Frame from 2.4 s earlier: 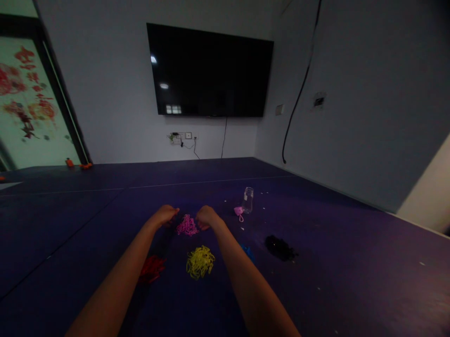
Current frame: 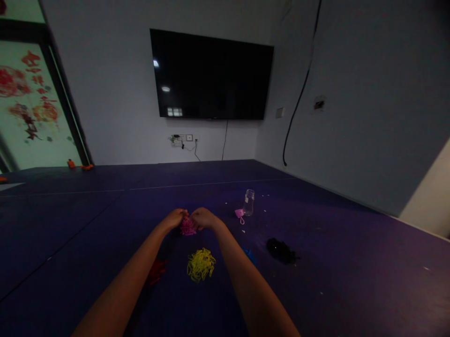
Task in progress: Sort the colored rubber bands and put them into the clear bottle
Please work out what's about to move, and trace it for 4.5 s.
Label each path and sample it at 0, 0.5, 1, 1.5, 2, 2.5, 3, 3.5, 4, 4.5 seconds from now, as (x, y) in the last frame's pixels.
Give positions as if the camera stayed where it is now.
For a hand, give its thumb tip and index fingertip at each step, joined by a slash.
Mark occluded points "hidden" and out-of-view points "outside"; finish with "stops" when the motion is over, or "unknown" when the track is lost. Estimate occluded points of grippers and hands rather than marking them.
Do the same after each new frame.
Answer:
bunch of pink rubber bands: (188, 226) (189, 225) (193, 225) (190, 225) (191, 214) (197, 215) (191, 227) (192, 226) stops
left hand: (190, 211)/(189, 218) (191, 235)/(193, 222) (192, 230)/(191, 231) (186, 223)/(190, 224) (189, 216)/(196, 214) (195, 212)/(200, 206) (180, 242)/(182, 235) (180, 234)/(184, 228) (182, 241)/(180, 240) (192, 226)/(188, 229)
right hand: (193, 219)/(187, 225) (193, 222)/(187, 223) (201, 214)/(192, 212) (200, 216)/(193, 214) (194, 207)/(189, 209) (198, 210)/(199, 207) (220, 204)/(219, 208) (222, 215)/(222, 216) (222, 215)/(223, 215) (203, 217)/(204, 223)

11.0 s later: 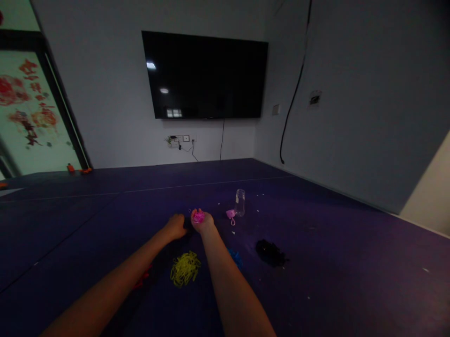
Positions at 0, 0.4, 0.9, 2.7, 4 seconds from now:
left hand: (188, 232)/(185, 227) (191, 228)/(189, 225) (184, 216)/(189, 213) (191, 214)/(190, 210) (180, 231)/(183, 234)

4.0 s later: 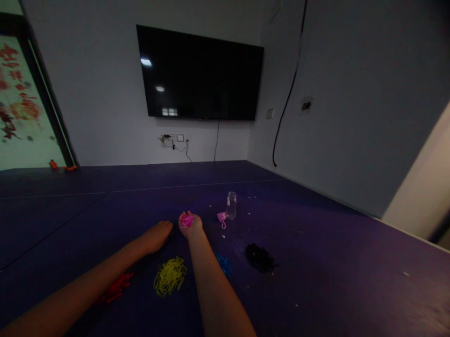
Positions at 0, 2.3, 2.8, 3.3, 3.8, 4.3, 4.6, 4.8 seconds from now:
bunch of pink rubber bands: hidden (184, 221) hidden hidden hidden (290, 242) (295, 246) (295, 246)
left hand: (169, 234)/(171, 237) (174, 211)/(180, 214) (156, 209)/(160, 211) (114, 253)/(120, 249) stops

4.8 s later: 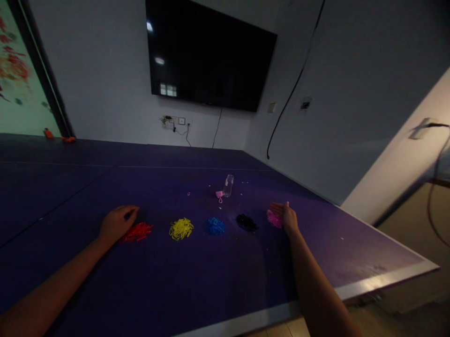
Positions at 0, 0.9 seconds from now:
right hand: (286, 201)/(273, 205) (277, 200)/(268, 207)

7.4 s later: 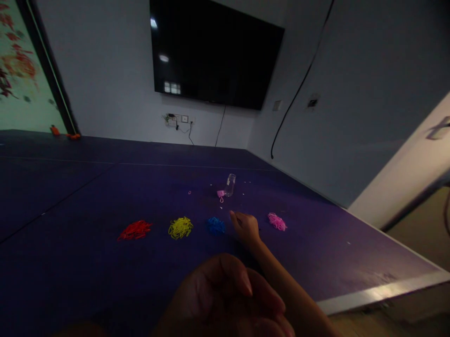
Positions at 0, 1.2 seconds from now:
right hand: (231, 213)/(236, 226) (221, 223)/(227, 236)

